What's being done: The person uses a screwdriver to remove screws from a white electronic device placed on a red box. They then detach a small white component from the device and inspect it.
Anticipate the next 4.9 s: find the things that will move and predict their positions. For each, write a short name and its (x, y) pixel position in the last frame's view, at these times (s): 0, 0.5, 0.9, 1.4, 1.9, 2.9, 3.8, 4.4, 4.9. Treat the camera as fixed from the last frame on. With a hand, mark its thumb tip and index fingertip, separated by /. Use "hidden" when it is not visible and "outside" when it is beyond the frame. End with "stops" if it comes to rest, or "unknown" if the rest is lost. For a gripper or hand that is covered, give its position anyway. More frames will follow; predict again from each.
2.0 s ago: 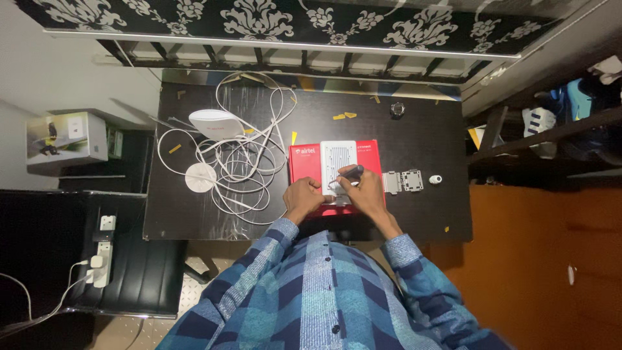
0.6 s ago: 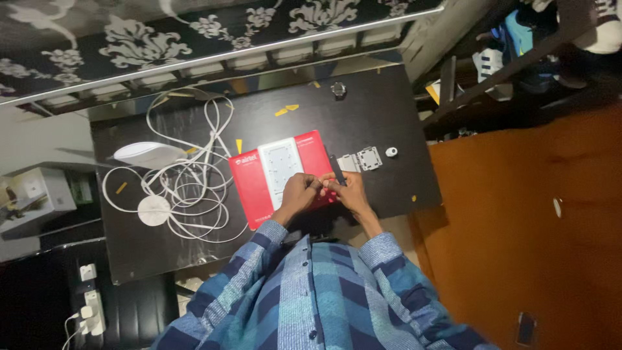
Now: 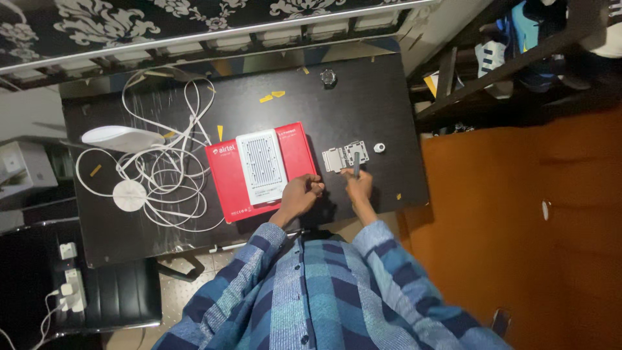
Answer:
black-handled screwdriver: (357, 170) (363, 170) (344, 178) (293, 172) (289, 174) (279, 175) stops
left hand: (321, 185)/(318, 181) (322, 193)/(318, 182) (292, 193)/(294, 184) (260, 194)/(252, 179) (261, 195)/(253, 179) (269, 185)/(272, 170) (276, 181)/(273, 176) (267, 198)/(256, 166) (269, 196)/(258, 163)
right hand: (342, 171)/(342, 172) (352, 161)/(350, 168) (351, 160)/(339, 172) (289, 172)/(290, 171) (284, 173)/(288, 171) (279, 180)/(275, 170) (267, 168)/(282, 163) (269, 175)/(283, 160) (276, 182)/(282, 153)

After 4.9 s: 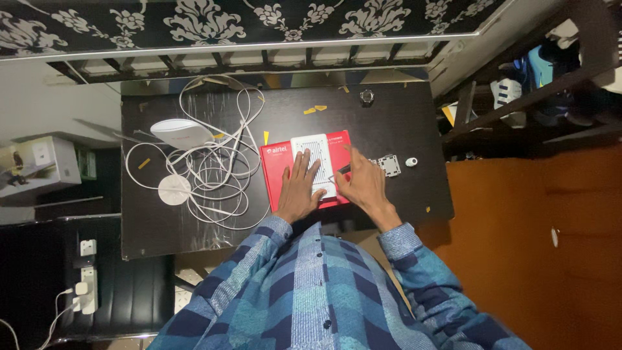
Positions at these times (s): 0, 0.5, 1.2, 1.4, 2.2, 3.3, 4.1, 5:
left hand: (324, 191)/(317, 160) (323, 191)/(316, 161) (322, 191)/(316, 161) (322, 191)/(316, 161) (323, 192)/(316, 162) (323, 191)/(316, 161) (319, 192)/(315, 161) (313, 204)/(320, 171)

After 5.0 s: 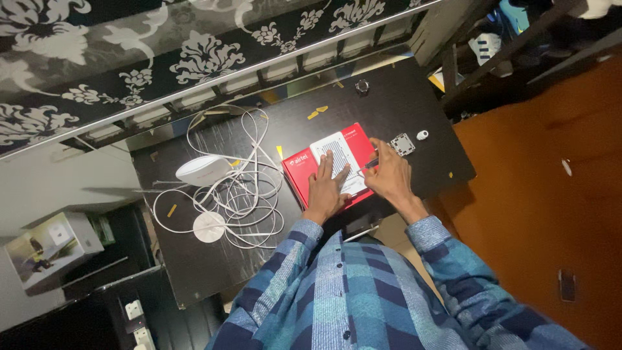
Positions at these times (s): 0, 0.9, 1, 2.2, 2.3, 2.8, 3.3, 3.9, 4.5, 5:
black-handled screwdriver: (370, 164) (373, 159) (375, 156) (407, 144) (401, 150) (419, 142) (419, 140) (409, 142) (357, 146) (358, 146)
left hand: (350, 199)/(348, 166) (350, 198)/(348, 165) (350, 200)/(348, 165) (379, 160)/(376, 160) (385, 159)/(382, 159) (397, 169)/(394, 154) (392, 183)/(390, 168) (392, 172)/(387, 159) (320, 179)/(312, 170) (322, 177)/(312, 173)
right hand: (371, 169)/(374, 142) (365, 162)/(368, 157) (368, 160)/(369, 155) (391, 151)/(389, 155) (387, 158)/(389, 166) (399, 153)/(402, 157) (401, 145)/(405, 152) (408, 144)/(397, 148) (355, 150)/(360, 148) (357, 152)/(362, 146)

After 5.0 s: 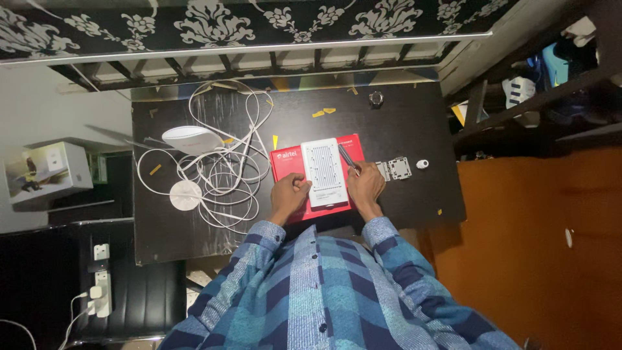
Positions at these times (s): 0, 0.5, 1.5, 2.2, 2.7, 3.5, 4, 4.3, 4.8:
white rectangular Airtel router: (325, 172) (325, 172) (322, 171) (321, 171) (317, 176) (290, 176) (249, 194) (197, 223) (150, 238)
left hand: (309, 184)/(301, 177) (308, 184)/(301, 177) (307, 174)/(304, 185) (304, 165)/(310, 185) (309, 180)/(297, 173) (293, 174)/(278, 176) (239, 202)/(249, 200) (187, 226)/(194, 229) (147, 241)/(156, 249)
right hand: (350, 169)/(356, 165) (347, 170)/(356, 167) (330, 178)/(338, 182) (333, 168)/(334, 180) (323, 188)/(329, 179) (316, 194)/(316, 192) (266, 200)/(264, 199) (199, 217)/(206, 226) (137, 237)/(150, 245)

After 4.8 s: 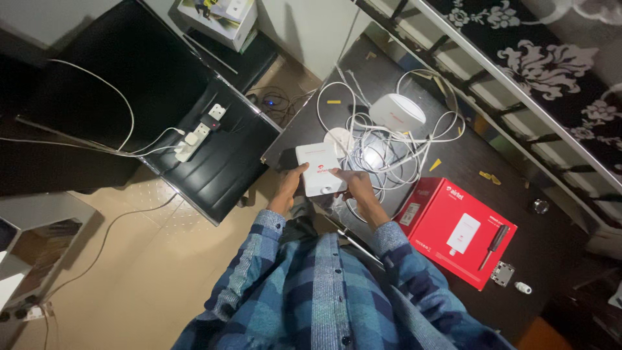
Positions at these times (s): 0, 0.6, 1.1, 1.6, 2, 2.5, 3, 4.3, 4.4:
white rectangular Airtel router: (322, 169) (339, 169) (416, 190) (541, 256) (541, 265) (533, 256) (547, 261) (573, 266) (573, 265)
left hand: (306, 164)/(296, 170) (325, 171)/(327, 176) (401, 195)/(394, 201) (507, 252)/(516, 211) (519, 266)/(534, 246) (528, 269)/(541, 246) (529, 263)/(555, 252) (572, 281)/(594, 254) (572, 280)/(594, 255)
right hand: (335, 170)/(331, 181) (358, 176)/(354, 179) (431, 208)/(438, 200) (555, 267)/(573, 252) (544, 276)/(554, 258) (556, 265)/(554, 255) (555, 275)/(571, 264) (590, 279)/(590, 275) (590, 280)/(589, 276)

